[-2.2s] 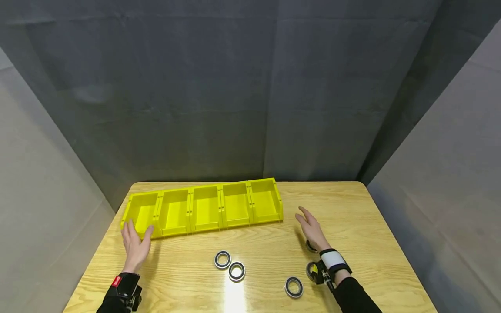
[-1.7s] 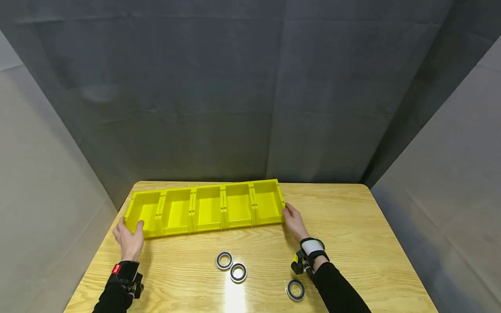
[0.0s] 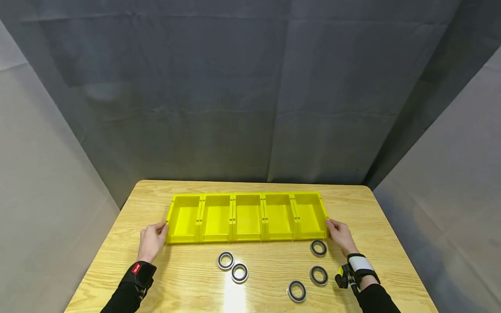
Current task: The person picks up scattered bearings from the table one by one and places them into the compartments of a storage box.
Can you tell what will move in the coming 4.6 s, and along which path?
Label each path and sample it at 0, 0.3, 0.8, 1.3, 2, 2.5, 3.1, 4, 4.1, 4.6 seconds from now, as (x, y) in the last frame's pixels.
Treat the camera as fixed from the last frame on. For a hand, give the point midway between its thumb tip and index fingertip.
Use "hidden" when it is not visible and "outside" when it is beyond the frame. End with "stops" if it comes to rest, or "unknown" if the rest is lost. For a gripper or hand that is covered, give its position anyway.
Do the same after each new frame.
black and silver ring bearing: (319, 248) (319, 248) (319, 248) (319, 248) (319, 248) (310, 247) (312, 248) (316, 247) (317, 245) (315, 233)
left hand: (169, 221) (169, 221) (171, 219) (202, 212) (211, 209) stops
right hand: (327, 220) (327, 220) (328, 219) (321, 238) (305, 244) (306, 243) (308, 246) (312, 241) (312, 240) (311, 228)

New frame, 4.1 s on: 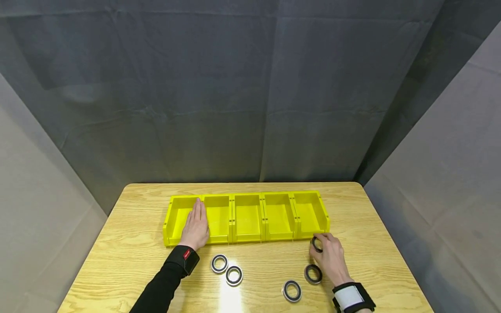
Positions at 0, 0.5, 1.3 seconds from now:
black and silver ring bearing: (319, 243) (316, 232) (312, 208)
right hand: (314, 239) (312, 227) (310, 205)

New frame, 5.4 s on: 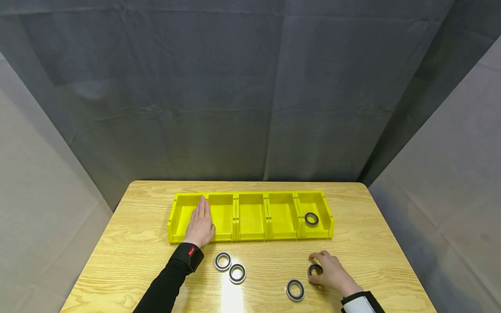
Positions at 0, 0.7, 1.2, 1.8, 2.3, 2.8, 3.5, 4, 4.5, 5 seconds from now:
black and silver ring bearing: (315, 273) (316, 273) (316, 273) (317, 271) (316, 266) (313, 257) (303, 236) (296, 226) (290, 217) (287, 211)
right hand: (309, 267) (309, 273) (309, 274) (310, 272) (309, 267) (306, 257) (296, 236) (290, 226) (286, 216) (282, 211)

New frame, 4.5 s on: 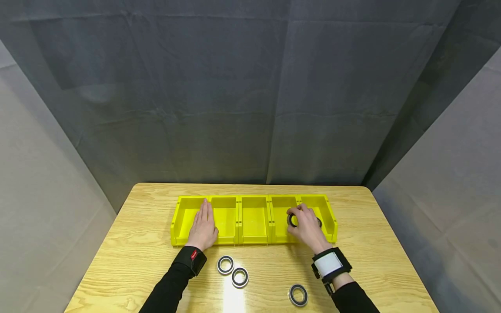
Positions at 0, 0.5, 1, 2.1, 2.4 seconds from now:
right hand: (289, 219) (285, 214) (280, 217) stops

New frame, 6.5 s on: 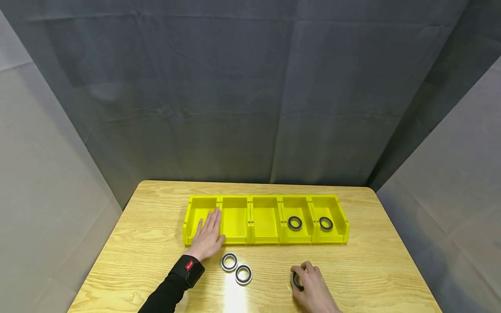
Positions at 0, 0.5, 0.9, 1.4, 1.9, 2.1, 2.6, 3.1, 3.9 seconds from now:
black and silver ring bearing: (300, 280) (283, 247) (274, 230) (267, 225) stops
right hand: (293, 278) (279, 244) (270, 227) (263, 223) (261, 222) (261, 223) (262, 226) (264, 223) (275, 210)

